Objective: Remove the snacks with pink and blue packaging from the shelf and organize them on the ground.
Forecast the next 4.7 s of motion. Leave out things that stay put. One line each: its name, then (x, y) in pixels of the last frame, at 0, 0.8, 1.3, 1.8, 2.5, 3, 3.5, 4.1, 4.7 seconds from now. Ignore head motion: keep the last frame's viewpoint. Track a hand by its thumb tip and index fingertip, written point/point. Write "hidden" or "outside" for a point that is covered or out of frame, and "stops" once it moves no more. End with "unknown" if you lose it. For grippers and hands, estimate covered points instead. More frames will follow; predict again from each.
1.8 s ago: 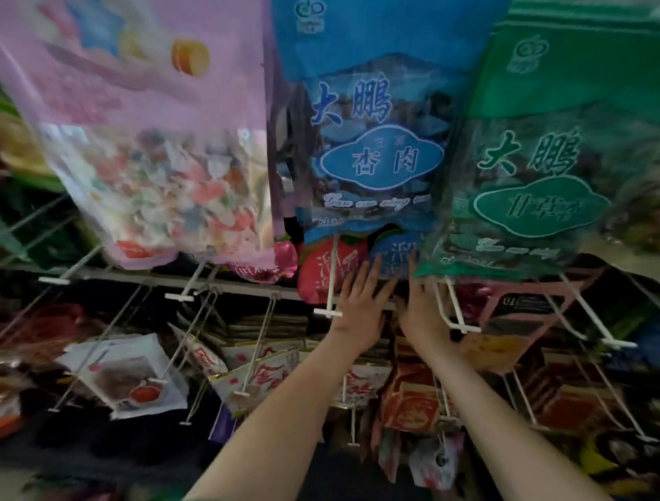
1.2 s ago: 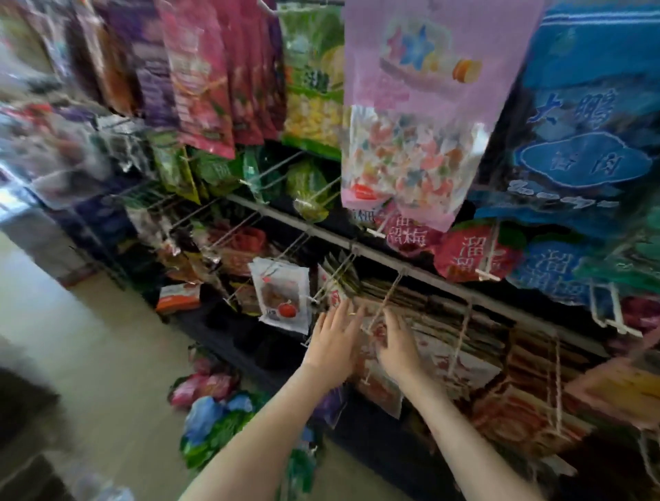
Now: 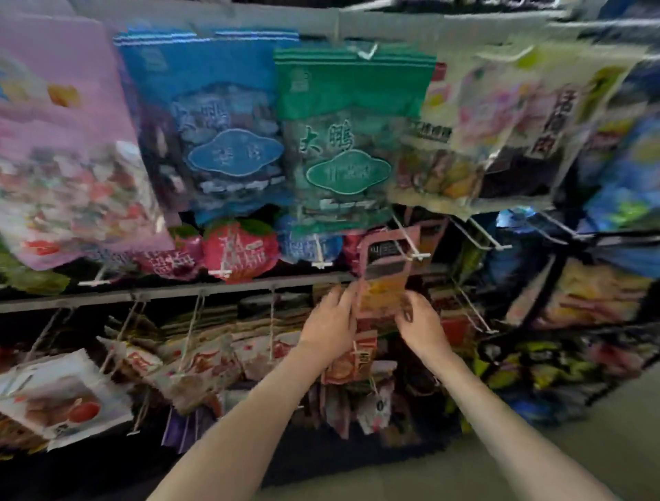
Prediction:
peach rectangular snack pouch with black label: (383, 275) (408, 303) (453, 321) (469, 296) (434, 250) (425, 243) stops
magenta plum snack pouch: (354, 249) (354, 249) (354, 249) (354, 249) (354, 249) (366, 256) (388, 290) (358, 321) (353, 310)
left hand: (354, 312)/(353, 277) (393, 268)/(394, 267) (454, 275)/(451, 273) (470, 248)/(465, 250) (433, 277)/(428, 237) (386, 316)/(383, 277) (383, 295)/(373, 263) (362, 308)/(347, 272) (361, 295)/(345, 261)
right hand: (393, 306)/(397, 288) (418, 258)/(421, 259) (475, 271)/(481, 272) (489, 248)/(497, 250) (446, 212)/(448, 208) (396, 251)/(404, 230) (417, 247)/(411, 251) (411, 269)/(413, 250) (376, 251)/(397, 223)

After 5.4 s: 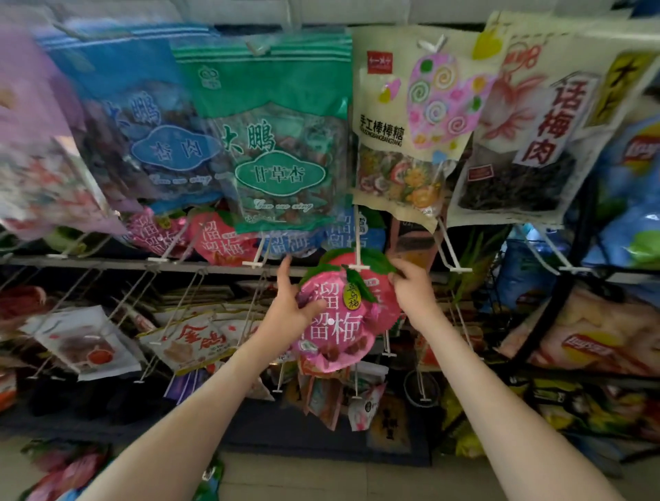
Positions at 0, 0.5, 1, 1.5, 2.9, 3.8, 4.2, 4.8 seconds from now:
magenta plum snack pouch: (333, 317) (320, 337) (309, 342) (306, 307) (222, 351) (149, 356) (182, 341) (185, 338)
coral pink plum snack pouch: (369, 291) (361, 327) (349, 324) (334, 276) (263, 335) (195, 338) (224, 324) (227, 324)
blue plum snack pouch: (351, 231) (351, 231) (351, 231) (358, 235) (325, 326) (265, 306) (287, 302) (285, 302)
left hand: (322, 300)/(292, 254) (314, 321)/(311, 293) (307, 326)/(292, 308) (302, 291)/(283, 281) (218, 336)/(212, 322) (139, 338)/(142, 320) (173, 322)/(174, 307) (179, 320)/(178, 305)
right hand: (391, 271)/(379, 258) (373, 305)/(359, 287) (359, 310)/(360, 284) (358, 263)/(382, 217) (355, 308)/(372, 292) (285, 281)/(278, 282) (301, 278)/(295, 281) (299, 282)/(288, 284)

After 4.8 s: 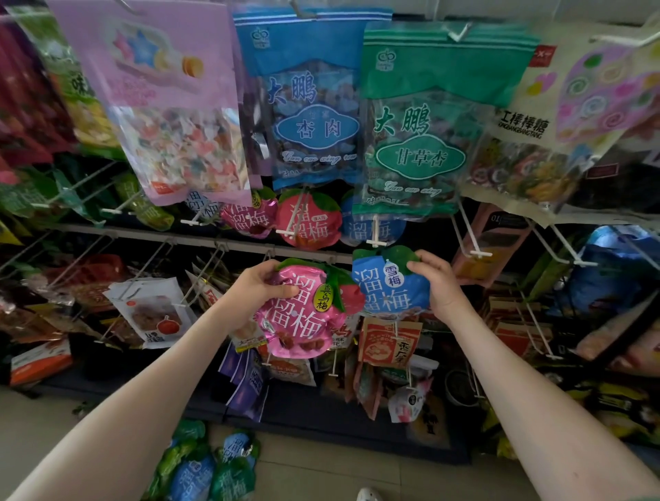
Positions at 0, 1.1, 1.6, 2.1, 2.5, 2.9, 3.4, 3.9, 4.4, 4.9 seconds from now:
magenta plum snack pouch: (299, 309) (300, 297) (298, 302) (334, 327) (357, 333) (271, 313) (208, 304) (223, 301) (231, 305) (235, 303)
coral pink plum snack pouch: (349, 297) (344, 280) (341, 281) (385, 325) (412, 331) (351, 321) (291, 285) (302, 284) (301, 284) (303, 257)
blue plum snack pouch: (391, 283) (379, 252) (372, 228) stops
left hand: (300, 291)/(295, 277) (297, 279)/(290, 265) (294, 283)/(286, 273) (333, 307)/(330, 294) (352, 312)/(352, 296) (263, 297)/(263, 293) (195, 291)/(195, 287) (209, 286)/(212, 282) (218, 291)/(218, 288) (220, 291)/(218, 288)
right hand: (405, 265)/(404, 265) (400, 228)/(398, 230) (378, 243)/(400, 236) (371, 306)/(367, 288) (435, 305)/(420, 308) (373, 289)/(362, 295) (306, 249)/(297, 265) (313, 252)/(306, 266) (312, 250)/(305, 263) (318, 231)/(310, 246)

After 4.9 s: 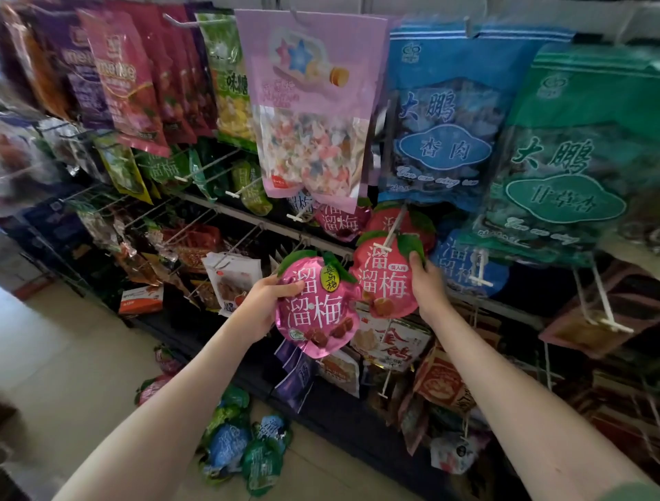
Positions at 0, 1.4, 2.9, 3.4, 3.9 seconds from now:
magenta plum snack pouch: (317, 304) (265, 270) (323, 233) (329, 213) hidden
coral pink plum snack pouch: (388, 274) (392, 245) stops
left hand: (307, 290)/(304, 285) (266, 249)/(267, 246) (301, 243)/(317, 211) (321, 245)/(317, 204) (225, 347)/(229, 327)
right hand: (411, 251)/(399, 264) (307, 232)/(308, 232) (326, 243)/(349, 209) (324, 234)/(333, 222) (223, 343)/(228, 323)

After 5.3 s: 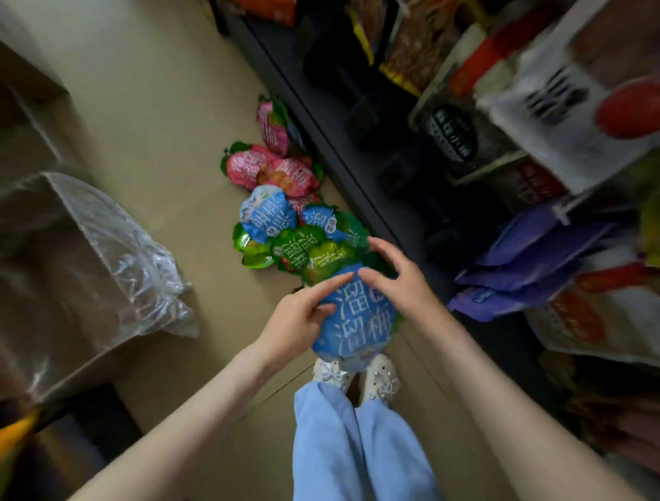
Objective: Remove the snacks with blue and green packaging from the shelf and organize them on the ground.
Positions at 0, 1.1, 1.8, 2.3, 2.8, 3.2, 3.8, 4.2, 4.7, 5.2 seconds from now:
teal green plum snack pouch: (427, 337) (427, 337) (427, 337) (427, 337) (427, 337) (427, 337) (427, 337) (427, 337) (363, 320) (366, 335)

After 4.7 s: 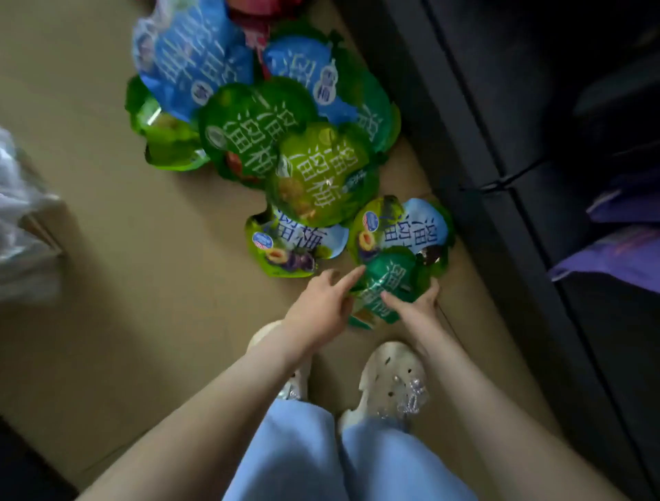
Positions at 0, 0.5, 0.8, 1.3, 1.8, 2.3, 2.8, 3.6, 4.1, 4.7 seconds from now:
teal green plum snack pouch: (386, 284) (405, 373) hidden hidden hidden hidden hidden hidden hidden hidden
left hand: (350, 295)/(360, 261) (359, 358)/(382, 251) unknown
right hand: (377, 296)/(427, 276) (432, 327)/(425, 314) unknown

